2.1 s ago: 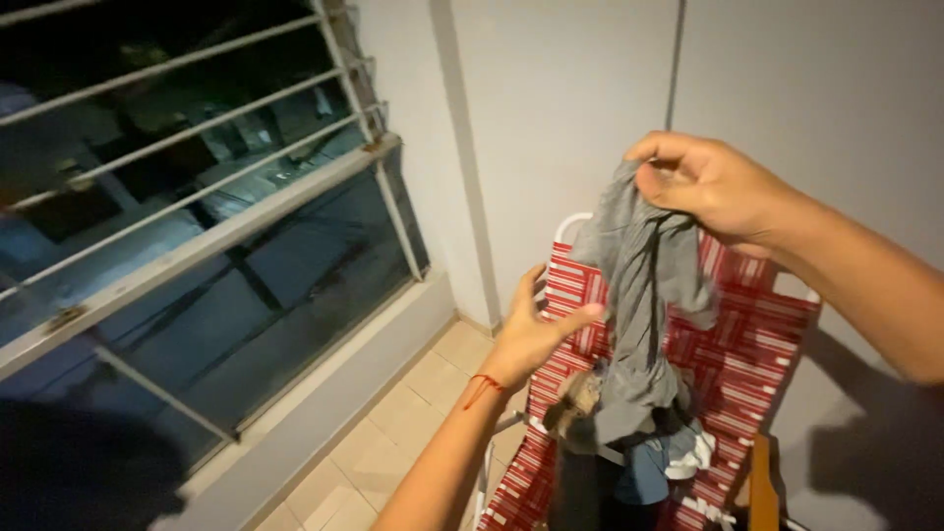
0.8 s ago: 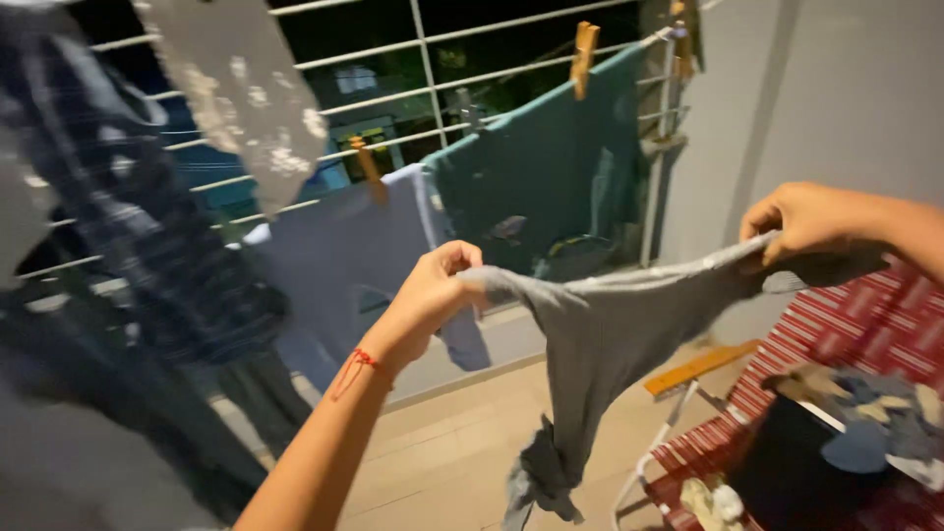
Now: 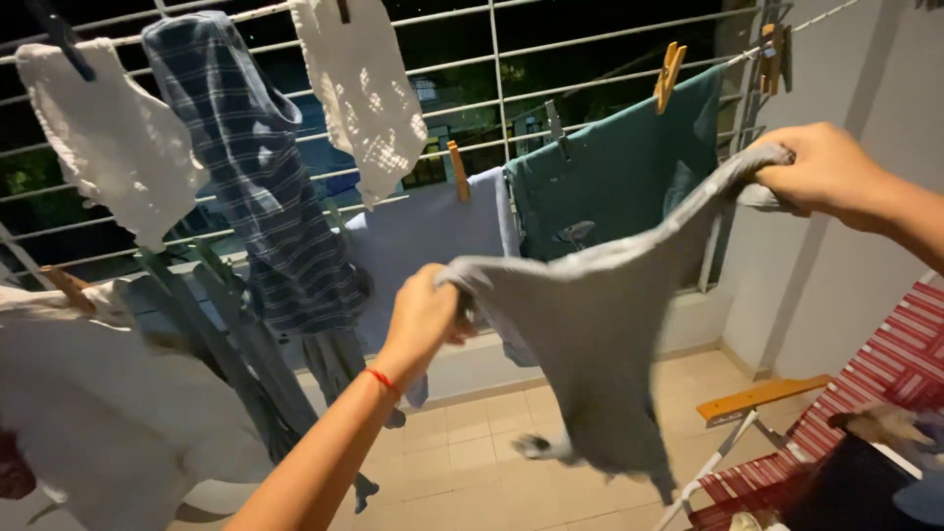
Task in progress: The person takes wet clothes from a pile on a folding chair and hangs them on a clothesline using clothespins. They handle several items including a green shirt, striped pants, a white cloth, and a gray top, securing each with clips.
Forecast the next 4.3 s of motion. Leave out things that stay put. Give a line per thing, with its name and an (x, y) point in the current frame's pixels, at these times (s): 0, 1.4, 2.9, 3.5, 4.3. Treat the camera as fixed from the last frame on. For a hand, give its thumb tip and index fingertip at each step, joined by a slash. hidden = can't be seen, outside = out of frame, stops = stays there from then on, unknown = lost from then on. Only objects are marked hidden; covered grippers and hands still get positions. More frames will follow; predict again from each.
gray ribbed baby onesie: (605, 339) (612, 454) (441, 509) (403, 510) outside
left hand: (447, 292)/(464, 290) (513, 474)/(520, 487) (437, 526)/(437, 499) outside/(419, 511) outside

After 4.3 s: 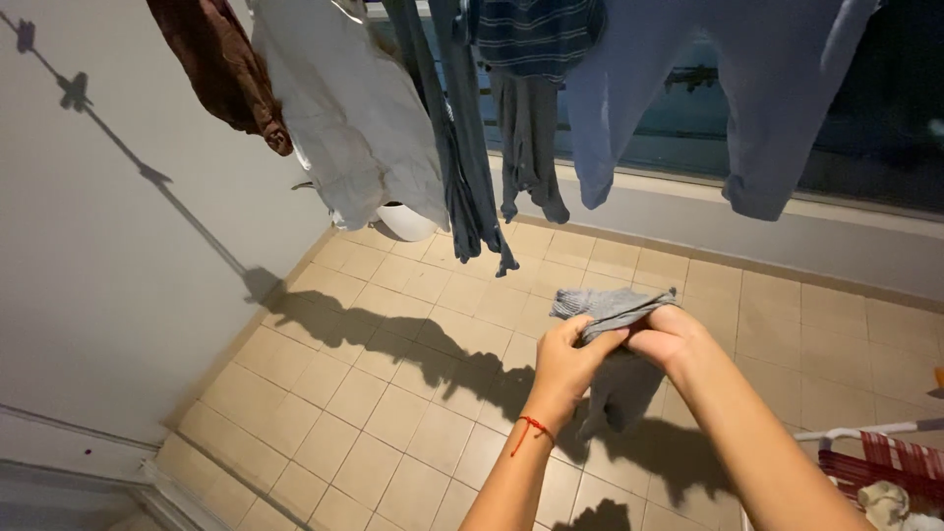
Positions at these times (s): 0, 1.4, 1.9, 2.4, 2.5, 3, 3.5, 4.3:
gray ribbed baby onesie: (617, 332) (558, 278) (503, 256) (529, 219) (564, 189) hidden hidden outside
left hand: (625, 335)/(615, 339) (501, 239)/(469, 266) (525, 135)/(530, 147) (507, 216)/(467, 144) (499, 224)/(477, 194) outside outside outside/(148, 6)
right hand: (602, 304)/(598, 305) (738, 158)/(731, 181) (679, 157)/(687, 155) (561, 88)/(552, 96) (559, 34)/(549, 40) outside outside outside

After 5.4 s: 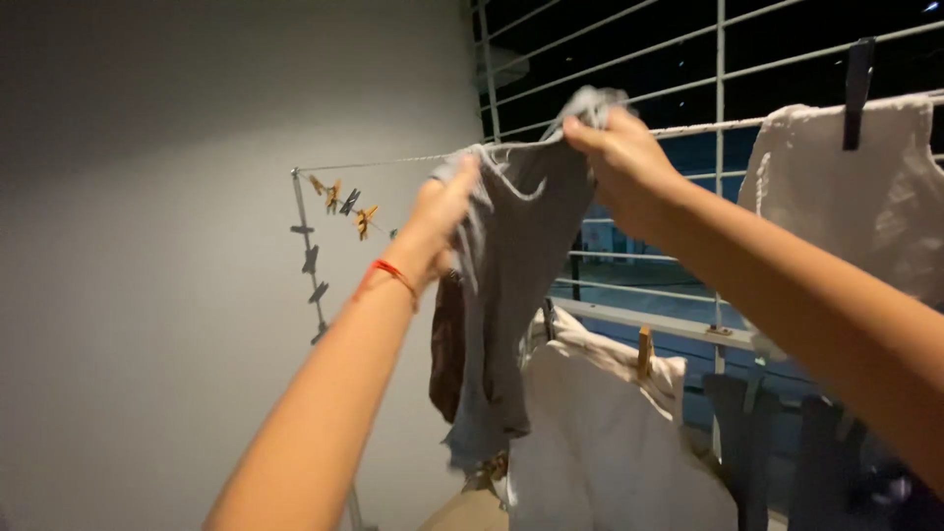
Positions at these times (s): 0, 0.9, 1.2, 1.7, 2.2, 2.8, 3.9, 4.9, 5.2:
gray ribbed baby onesie: (509, 265) (623, 211) (626, 193) stops
brown baby pants: (445, 347) (445, 347) (445, 347) (445, 347) (445, 347) (445, 347) (585, 363) (472, 292) (531, 294)
wooden clothespin: (491, 291) (491, 291) (491, 291) (507, 238) (528, 162) (636, 124) hidden hidden hidden
left hand: (478, 156)/(472, 183) (579, 85)/(583, 81) (577, 100)/(561, 123) (511, 222)/(516, 222) (545, 245)/(549, 220) (641, 149)/(639, 136) (546, 305)/(537, 302) (466, 259)/(476, 237) (462, 277)/(472, 266)
right hand: (561, 131)/(563, 129) (823, 146)/(822, 140) (672, 67)/(678, 64) (540, 248)/(539, 245) (578, 158)/(552, 155) (676, 101)/(661, 102) (541, 230)/(535, 233) (502, 189)/(508, 201) (561, 172)/(568, 185)

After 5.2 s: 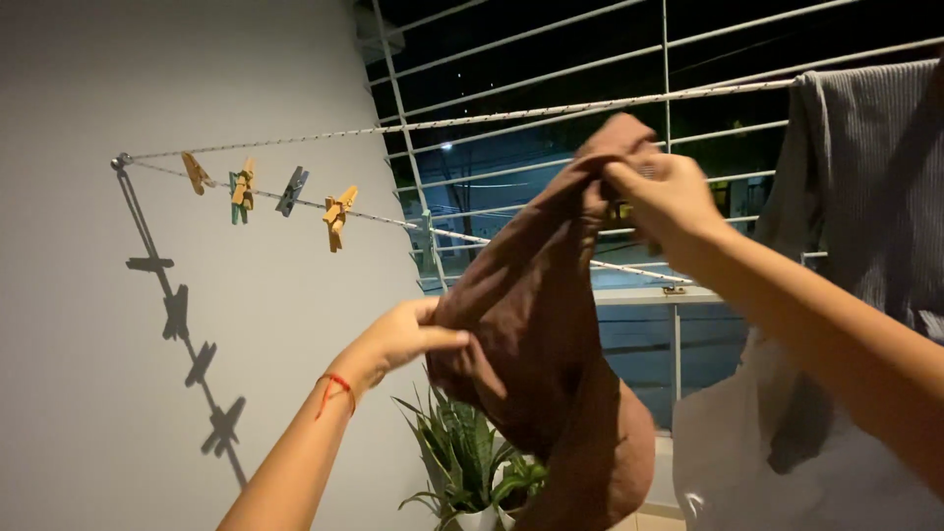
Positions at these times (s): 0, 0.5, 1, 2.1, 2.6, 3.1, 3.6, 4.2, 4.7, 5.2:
brown baby pants: (546, 339) (599, 287) (603, 310) (649, 379) (626, 376) (621, 390) (602, 382) (588, 366) (582, 326) (582, 326)
dark gray clothespin: hidden hidden hidden (626, 289) (615, 302) (599, 307) hidden hidden (615, 281) (615, 281)
light green clothespin: (426, 233) (426, 233) (426, 233) (426, 233) (426, 233) (426, 233) (426, 233) (426, 233) (401, 238) (379, 242)
left hand: (468, 340)/(469, 318) (548, 211)/(559, 188) (577, 215)/(560, 184) (591, 327)/(584, 318) (596, 323)/(584, 327) (588, 325)/(586, 329) (580, 343)/(572, 326) (555, 337)/(560, 283) (402, 321)/(395, 287) (362, 310)/(366, 299)
right hand: (602, 176)/(612, 193) (719, 180)/(719, 194) (664, 258)/(685, 272) (619, 246)/(612, 251) (625, 262)/(613, 267) (619, 290)/(604, 297) (607, 287)/(623, 290) (602, 274)/(626, 258) (436, 270)/(413, 253) (408, 236)/(426, 241)

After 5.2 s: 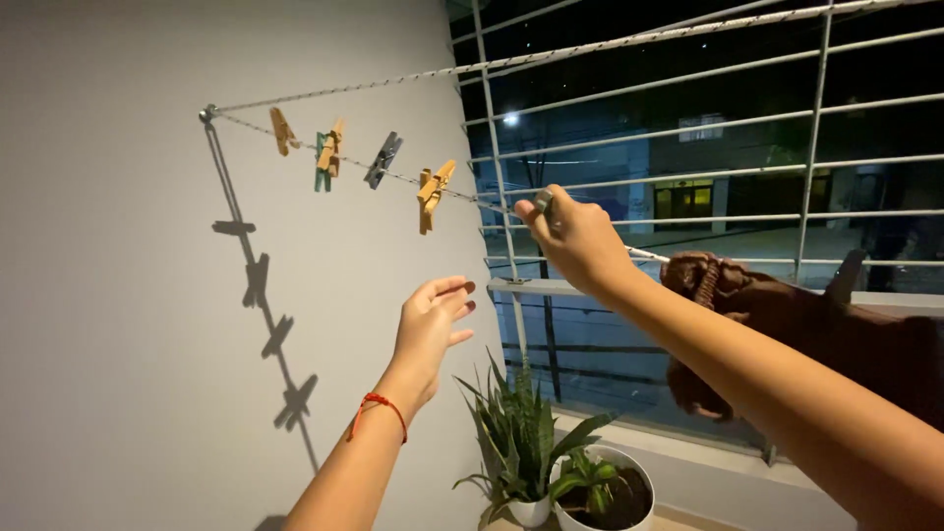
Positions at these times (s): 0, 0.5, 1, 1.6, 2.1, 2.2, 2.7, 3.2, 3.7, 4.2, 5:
light green clothespin: (546, 209) (762, 223) hidden hidden hidden hidden hidden hidden hidden hidden hidden
left hand: (466, 292)/(465, 280) (562, 248)/(576, 242) outside unknown
right hand: (521, 210)/(538, 216) (679, 241)/(665, 251) unknown

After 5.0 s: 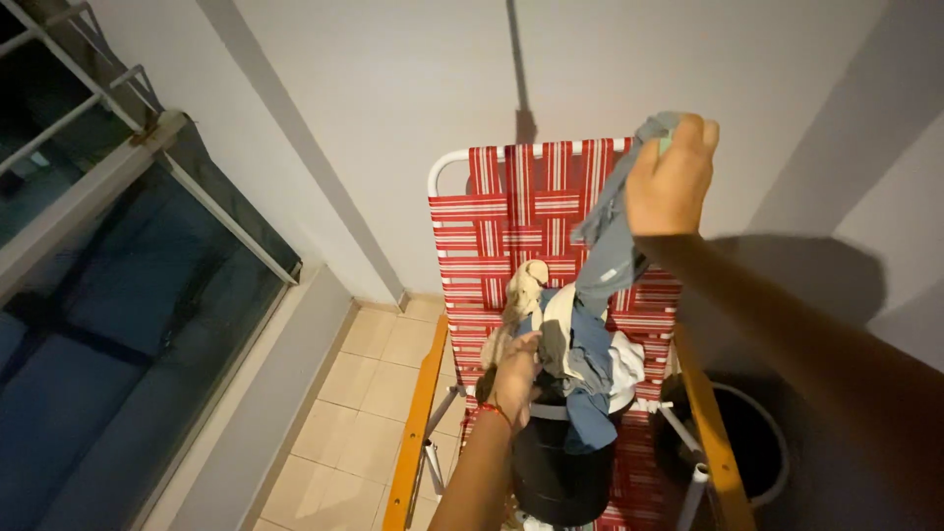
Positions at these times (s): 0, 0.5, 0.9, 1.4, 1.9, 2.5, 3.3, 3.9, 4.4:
light green clothespin: (665, 143) (722, 15) outside (624, 247) hidden hidden (673, 182) (705, 145) (388, 198)
light gray-blue garment: (617, 221) (645, 193) (617, 168) (574, 234) (596, 251) (607, 297) (620, 356) stops
blue garment: (590, 386) (590, 386) (590, 386) (590, 386) (590, 386) (612, 371) (629, 251) (552, 147) (380, 446)
cream cloth: (528, 295) (528, 295) (528, 295) (528, 295) (541, 282) (567, 297) (546, 363) stops
left hand: (538, 337)/(547, 333) (565, 335)/(563, 300) (591, 290)/(578, 268) (563, 263)/(566, 264) (582, 307)/(558, 280) (557, 287)/(564, 285) (582, 283)/(553, 264) outside/(363, 10) (281, 105)/(271, 122)
right hand: (666, 145)/(672, 128) (727, 6)/outside outside (604, 285)/(606, 251) (598, 272)/(633, 261) (586, 361)/(601, 308) (617, 179)/(635, 174) (575, 11)/(580, 91) (319, 296)/(359, 237)

